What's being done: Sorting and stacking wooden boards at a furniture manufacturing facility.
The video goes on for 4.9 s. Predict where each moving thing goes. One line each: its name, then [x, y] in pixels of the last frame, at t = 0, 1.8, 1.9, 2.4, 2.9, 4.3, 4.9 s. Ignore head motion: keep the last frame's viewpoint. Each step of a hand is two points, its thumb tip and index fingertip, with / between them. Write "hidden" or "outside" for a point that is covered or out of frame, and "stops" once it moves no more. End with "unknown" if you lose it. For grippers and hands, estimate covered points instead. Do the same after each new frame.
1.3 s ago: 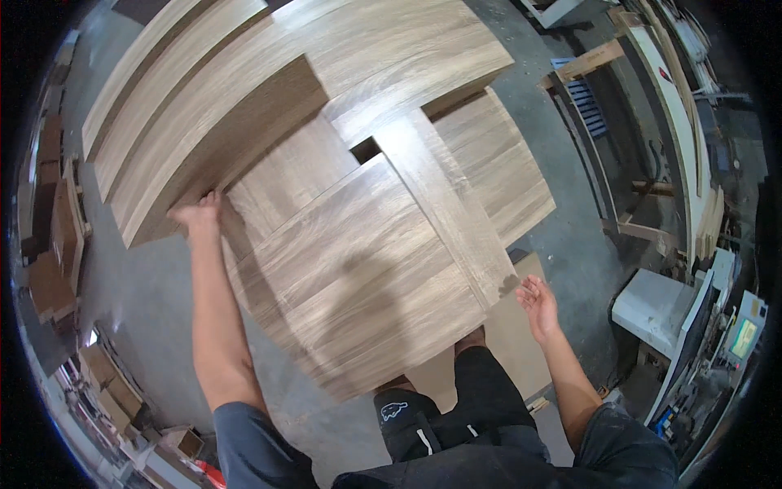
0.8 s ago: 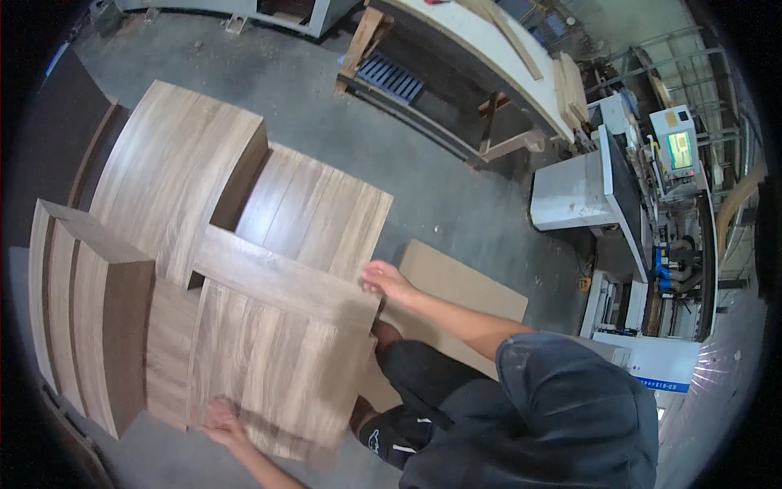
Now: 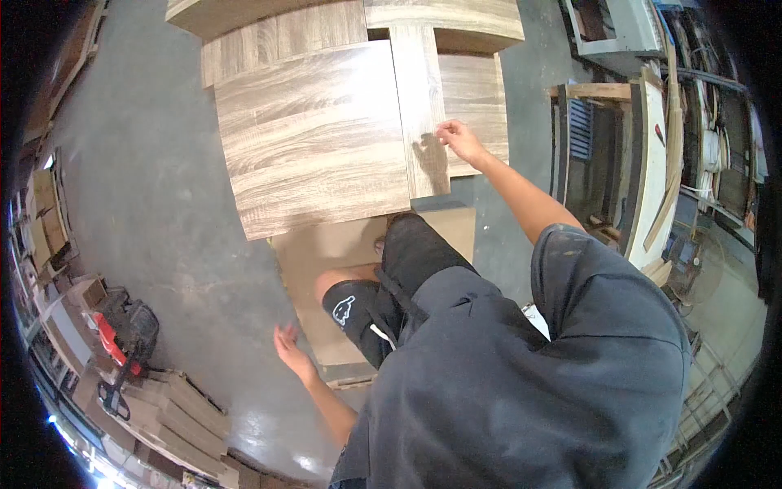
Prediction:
red-handled chisel: hidden [655, 130] [655, 130] [652, 129] [646, 86] stops
narrow oak-look board: [667, 171] [667, 171] [661, 200] [678, 168] [678, 104] hidden hidden
bunch of oak-look boards: hidden [665, 121] [665, 121] [665, 121] [662, 111] [650, 170] [653, 185]
narrow oak-look board: hidden hidden hidden hidden hidden [667, 76] [669, 118]
left hand: [282, 333]/[278, 325] [618, 163]/[615, 148] [642, 147]/[640, 133] [646, 126]/[649, 118] [659, 130]/[647, 117] [668, 88]/[668, 85] [668, 145]/[664, 137]
right hand: [436, 130]/[437, 130] [647, 205]/[658, 215] [645, 206]/[655, 220] [653, 196]/[668, 197] [665, 127]/[677, 126] [652, 187]/[662, 187] [656, 173]/[668, 182]

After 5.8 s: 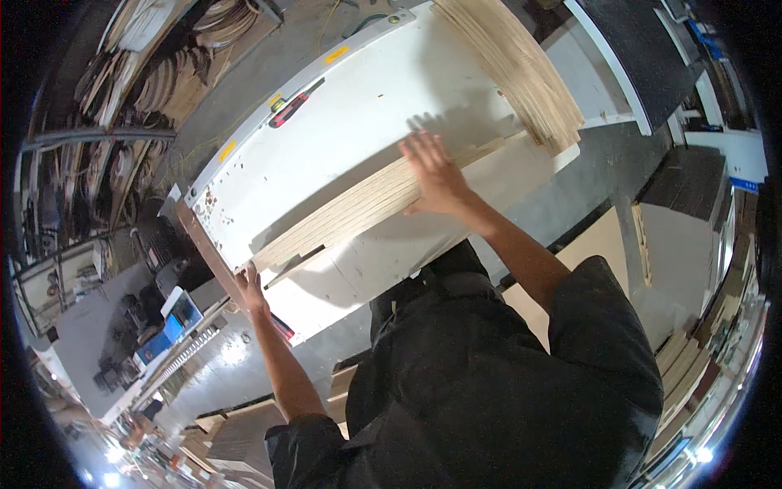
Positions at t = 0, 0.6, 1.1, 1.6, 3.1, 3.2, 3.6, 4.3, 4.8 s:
bunch of oak-look boards: [367, 205] [349, 217] [351, 217] [350, 219] [390, 187] [390, 187] [390, 187] [369, 190] [379, 206]
narrow oak-look board: hidden hidden hidden hidden [150, 337] [154, 334] [247, 165] [495, 31] [510, 62]
right hand: [402, 214]/[395, 147] [406, 186]/[431, 150] [404, 184]/[431, 151] [379, 215]/[394, 161] [306, 333]/[235, 269] [325, 337]/[241, 273] [401, 231]/[360, 144] [524, 99]/[544, 65] [456, 238]/[435, 219]

